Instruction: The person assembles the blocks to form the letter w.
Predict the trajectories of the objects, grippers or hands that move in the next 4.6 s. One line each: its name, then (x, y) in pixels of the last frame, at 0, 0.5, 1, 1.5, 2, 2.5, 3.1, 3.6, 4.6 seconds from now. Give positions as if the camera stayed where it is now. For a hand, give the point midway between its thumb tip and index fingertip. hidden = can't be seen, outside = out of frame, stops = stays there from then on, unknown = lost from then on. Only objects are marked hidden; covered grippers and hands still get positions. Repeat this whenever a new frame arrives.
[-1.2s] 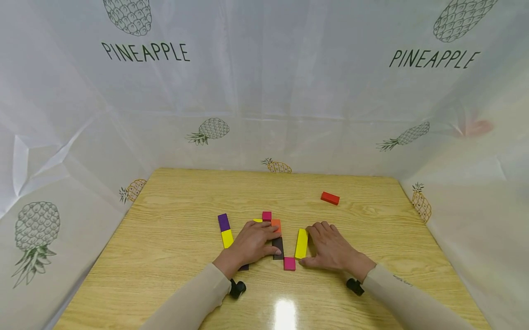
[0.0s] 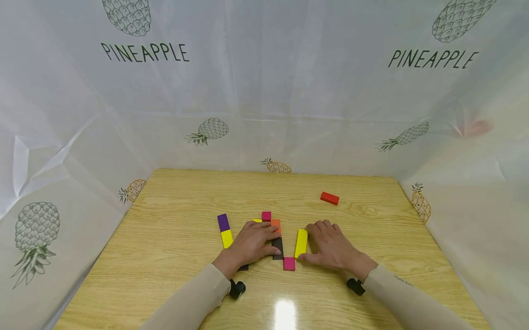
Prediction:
red rectangular block: (330, 198) (330, 198) (330, 198) (329, 198) (327, 203) (320, 205) (320, 204) (319, 206) (304, 216)
right hand: (305, 246) (322, 222) (339, 205) (339, 206) (337, 214) (330, 214) (327, 210) (327, 210) (311, 219)

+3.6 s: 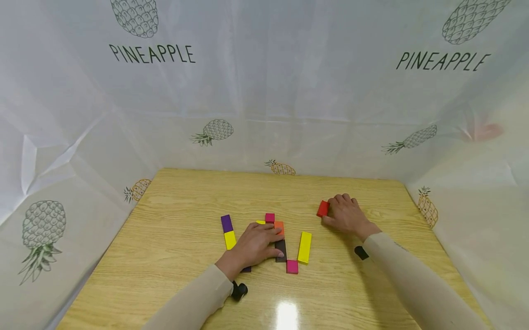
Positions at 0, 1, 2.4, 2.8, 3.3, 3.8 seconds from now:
red rectangular block: (323, 209) (308, 218) (307, 224) (307, 224) (307, 223) hidden
right hand: (331, 213) (315, 222) (313, 226) stops

